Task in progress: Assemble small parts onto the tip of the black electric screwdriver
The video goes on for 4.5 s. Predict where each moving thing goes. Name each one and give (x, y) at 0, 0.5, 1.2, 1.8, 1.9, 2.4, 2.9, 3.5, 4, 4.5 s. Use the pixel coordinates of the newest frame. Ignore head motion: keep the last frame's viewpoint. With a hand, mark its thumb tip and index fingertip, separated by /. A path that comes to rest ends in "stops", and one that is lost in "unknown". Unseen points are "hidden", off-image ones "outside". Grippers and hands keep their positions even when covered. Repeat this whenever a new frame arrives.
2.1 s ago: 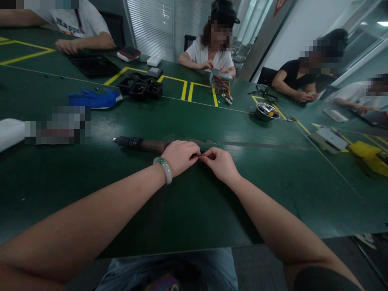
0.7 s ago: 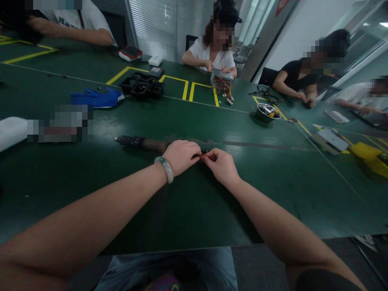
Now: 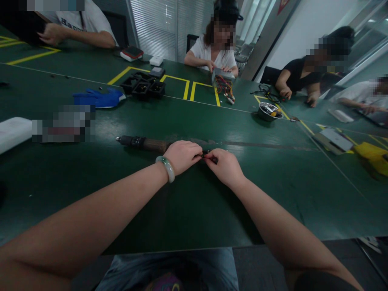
black corded electric screwdriver: (161, 145) (161, 146) (161, 146) (161, 146) (161, 146) (161, 146) (162, 147) (265, 154) (283, 158) (302, 161)
left hand: (201, 157)/(201, 155) (201, 157)/(202, 154) (202, 157)/(203, 155) (202, 157)/(201, 156) (202, 157)/(201, 155) (202, 156)/(201, 155) (207, 195)/(199, 192) (206, 193)/(198, 189) stops
right hand: (207, 159)/(205, 159) (207, 158)/(205, 158) (206, 157)/(205, 157) (205, 157)/(206, 154) (206, 158)/(207, 155) (205, 157)/(206, 158) (205, 156)/(207, 158) (300, 175)/(301, 176) unknown

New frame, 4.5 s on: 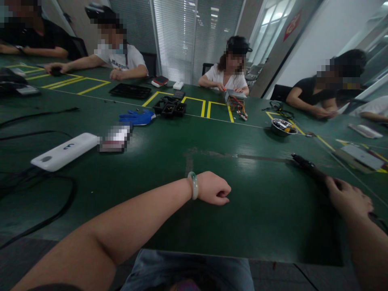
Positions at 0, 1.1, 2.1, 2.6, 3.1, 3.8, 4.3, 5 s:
black corded electric screwdriver: (323, 178) (196, 163) (188, 164) (185, 161) (189, 161) (186, 160) stops
left hand: (227, 202)/(220, 197) (226, 165)/(229, 153) (218, 177)/(220, 168) (215, 170)/(217, 160) (219, 169)/(221, 165) stops
right hand: (328, 180)/(338, 180) (213, 172)/(213, 153) (240, 157)/(239, 151) (246, 172)/(246, 172) (233, 171)/(234, 171) (229, 174)/(229, 175) stops

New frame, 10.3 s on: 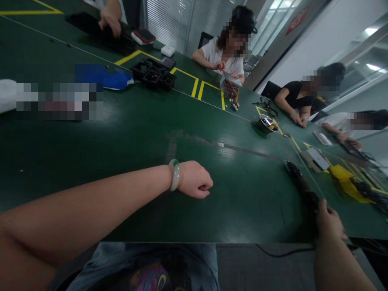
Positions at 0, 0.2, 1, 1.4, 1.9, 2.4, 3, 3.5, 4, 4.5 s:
black corded electric screwdriver: (305, 189) (286, 182) (180, 140) (158, 148) (160, 147) stops
left hand: (207, 193)/(199, 190) (208, 193)/(199, 190) (206, 194)/(198, 190) (206, 191)/(199, 189) (211, 157)/(208, 144) (208, 164)/(205, 159) (207, 160)/(206, 156) stops

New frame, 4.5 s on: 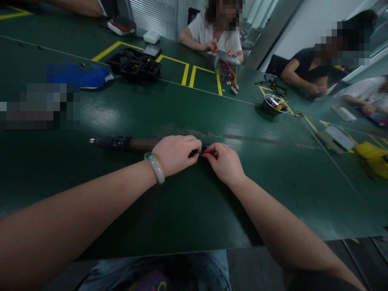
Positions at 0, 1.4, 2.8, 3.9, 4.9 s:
black corded electric screwdriver: (147, 145) (147, 145) (148, 147) hidden (304, 155)
left hand: (199, 154)/(199, 151) (199, 153)/(199, 151) (206, 193)/(206, 192) stops
right hand: (205, 154)/(207, 154) (207, 152)/(202, 142) (206, 152)/(202, 149) unknown

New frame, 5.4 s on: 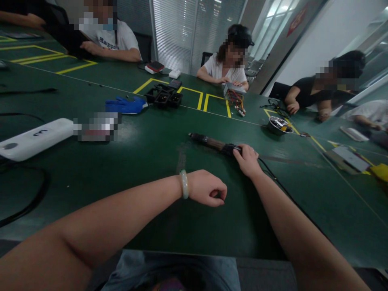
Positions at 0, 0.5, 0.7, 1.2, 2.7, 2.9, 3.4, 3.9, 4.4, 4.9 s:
black corded electric screwdriver: (218, 145) (182, 155) (183, 154) (180, 153) (175, 156) stops
left hand: (222, 204)/(222, 200) (223, 198)/(226, 198) (220, 171)/(229, 163) (214, 165)/(220, 156) (214, 168)/(215, 164) stops
right hand: (235, 151)/(237, 147) (220, 160)/(220, 147) (235, 176)/(236, 169) (231, 179)/(231, 180) (224, 169)/(221, 167) stops

